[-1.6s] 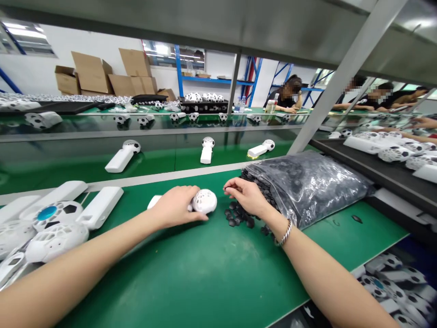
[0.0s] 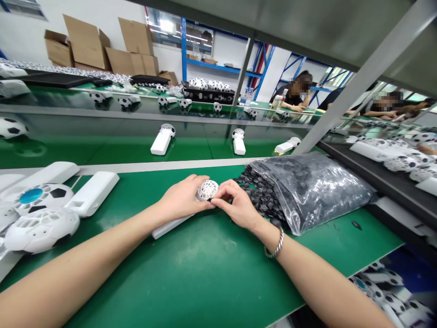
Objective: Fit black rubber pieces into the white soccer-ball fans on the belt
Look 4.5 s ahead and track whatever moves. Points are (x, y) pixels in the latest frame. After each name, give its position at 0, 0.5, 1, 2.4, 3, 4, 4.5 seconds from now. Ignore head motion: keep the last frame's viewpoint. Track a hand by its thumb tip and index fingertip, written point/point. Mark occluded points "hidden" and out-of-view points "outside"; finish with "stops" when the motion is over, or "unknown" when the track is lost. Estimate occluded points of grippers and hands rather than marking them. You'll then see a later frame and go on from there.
white soccer-ball fan: (201, 195) (204, 194) (203, 196) (202, 198) (203, 198) (209, 192) (211, 194)
left hand: (215, 205)/(210, 180) (214, 204)/(211, 182) (201, 204)/(211, 184) (215, 216)/(217, 191) (206, 219)/(218, 189) (218, 217)/(222, 192) (215, 214)/(220, 195)
right hand: (213, 201)/(216, 202) (215, 199)/(220, 197) (231, 193)/(228, 194) (221, 195)/(223, 190) (228, 198)/(226, 196) (216, 208)/(212, 211) (219, 192)/(222, 187)

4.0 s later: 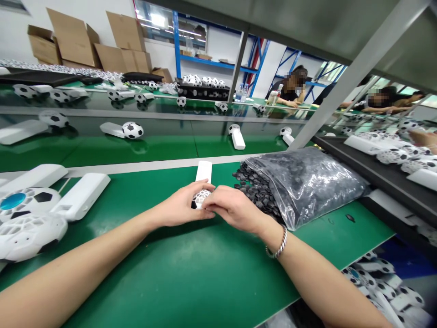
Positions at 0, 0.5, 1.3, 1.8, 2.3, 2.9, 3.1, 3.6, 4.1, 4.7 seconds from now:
white soccer-ball fan: (202, 190) (204, 192) (201, 190) (202, 191) (200, 191) (200, 193) (200, 191) (170, 139) (218, 143) (218, 143)
white soccer-ball fan: (44, 225) (44, 225) (44, 225) (44, 225) (44, 225) (44, 225) (44, 225) (44, 225) (47, 226) (144, 214)
black rubber piece: hidden hidden hidden (218, 189) (204, 198) (202, 201) (202, 198) hidden hidden hidden
left hand: (213, 216)/(216, 190) (209, 213)/(215, 193) (199, 205)/(205, 184) (203, 204)/(206, 186) (199, 204)/(206, 185) (204, 205)/(208, 190) (204, 203)/(208, 188) (187, 149)/(178, 138) (12, 257)/(67, 208) (153, 242)/(174, 197)
right hand: (210, 207)/(205, 210) (213, 190)/(217, 185) (242, 183)/(234, 182) (223, 187)/(217, 186) (213, 197)/(205, 201) (205, 200)/(207, 194) (204, 196)/(209, 188) (234, 184)/(235, 175) (244, 185)/(242, 183) (241, 181)/(233, 177)

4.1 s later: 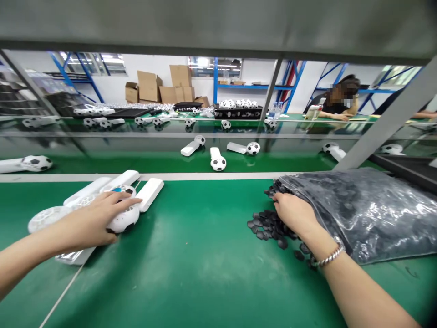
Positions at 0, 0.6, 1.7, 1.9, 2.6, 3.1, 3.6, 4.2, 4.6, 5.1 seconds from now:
white soccer-ball fan: (130, 211) (189, 214) (227, 204) (227, 204) (230, 203) (231, 204) (232, 207) (231, 201) stops
black rubber piece: hidden (268, 194) (235, 212) (232, 211) (234, 210) (234, 212) (234, 215) (226, 209) stops
left hand: (112, 228)/(140, 201) (193, 239)/(211, 204) (241, 220)/(236, 189) (241, 218)/(237, 191) (239, 219)/(237, 192) (238, 218)/(238, 194) (237, 220)/(236, 193) (220, 207)/(241, 194) (242, 223)/(240, 196) (242, 225)/(241, 197)
right hand: (277, 203)/(275, 201) (274, 198)/(265, 194) (238, 213)/(238, 212) (237, 213)/(240, 203) (236, 212)/(237, 194) (237, 214)/(238, 195) (249, 200)/(249, 196) (265, 198)/(258, 197) (241, 211)/(244, 210) (237, 216)/(243, 210)

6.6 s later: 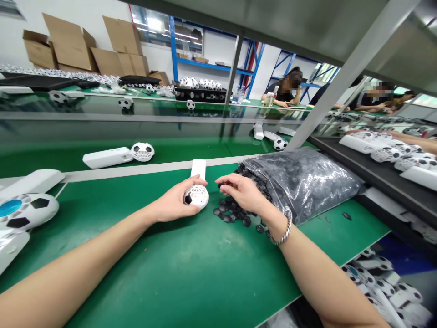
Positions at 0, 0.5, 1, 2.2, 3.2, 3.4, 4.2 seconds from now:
white soccer-ball fan: (197, 190) (200, 193) (199, 192) (204, 195) (191, 200) (193, 199) (183, 203)
black rubber piece: (219, 186) (213, 196) (207, 203) (205, 204) (184, 207) (185, 206) hidden
left hand: (198, 208)/(207, 185) (199, 213)/(210, 186) (209, 208)/(211, 186) (208, 211)/(211, 193) (195, 217)/(203, 193) (200, 214)/(204, 193) (201, 220)/(205, 198)
right hand: (222, 186)/(216, 183) (217, 195)/(213, 196) (208, 203)/(213, 202) (224, 177)/(223, 174) (203, 208)/(200, 206) (203, 206)/(201, 207) (201, 209)/(205, 211)

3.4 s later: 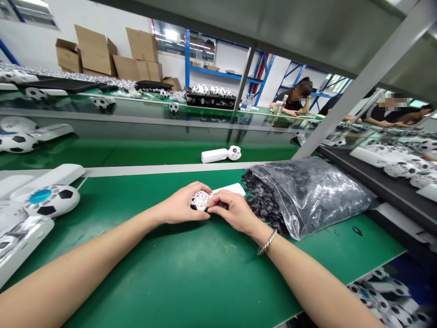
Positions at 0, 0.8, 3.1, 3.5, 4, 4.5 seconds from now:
white soccer-ball fan: (206, 200) (197, 203) (187, 137) stops
white soccer-ball fan: hidden outside hidden (134, 130) (208, 190) (207, 190)
black rubber piece: hidden hidden hidden (236, 187) (222, 194) (213, 201)
right hand: (211, 208)/(209, 209) (209, 211)/(213, 213) (247, 188)/(240, 192) (239, 187)/(236, 188) (227, 194)/(224, 194) (216, 202)/(215, 203)

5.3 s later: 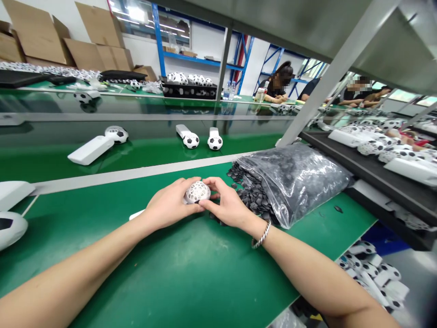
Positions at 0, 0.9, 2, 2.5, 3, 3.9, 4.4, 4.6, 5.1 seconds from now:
black rubber piece: (200, 201) (198, 199) (186, 201) (184, 201) (184, 200) hidden hidden hidden hidden
black rubber piece: hidden hidden hidden (201, 204) (198, 202) (182, 206) (183, 206) (183, 206) hidden
black rubber piece: hidden hidden hidden hidden hidden (211, 202) (201, 206) (199, 206) (197, 206)
left hand: (204, 207)/(200, 179) (204, 204)/(199, 179) (180, 199)/(201, 184) (203, 211)/(201, 183) (204, 210)/(200, 188) (189, 215)/(201, 187) (200, 218)/(203, 190) (203, 213)/(205, 194) (200, 211)/(205, 196)
right hand: (202, 203)/(202, 185) (202, 201)/(200, 184) (231, 181)/(228, 182) (206, 203)/(202, 206) (203, 199)/(203, 190) (215, 201)/(209, 202) (205, 206)/(204, 206) (200, 208)/(205, 205) (196, 205)/(206, 204)

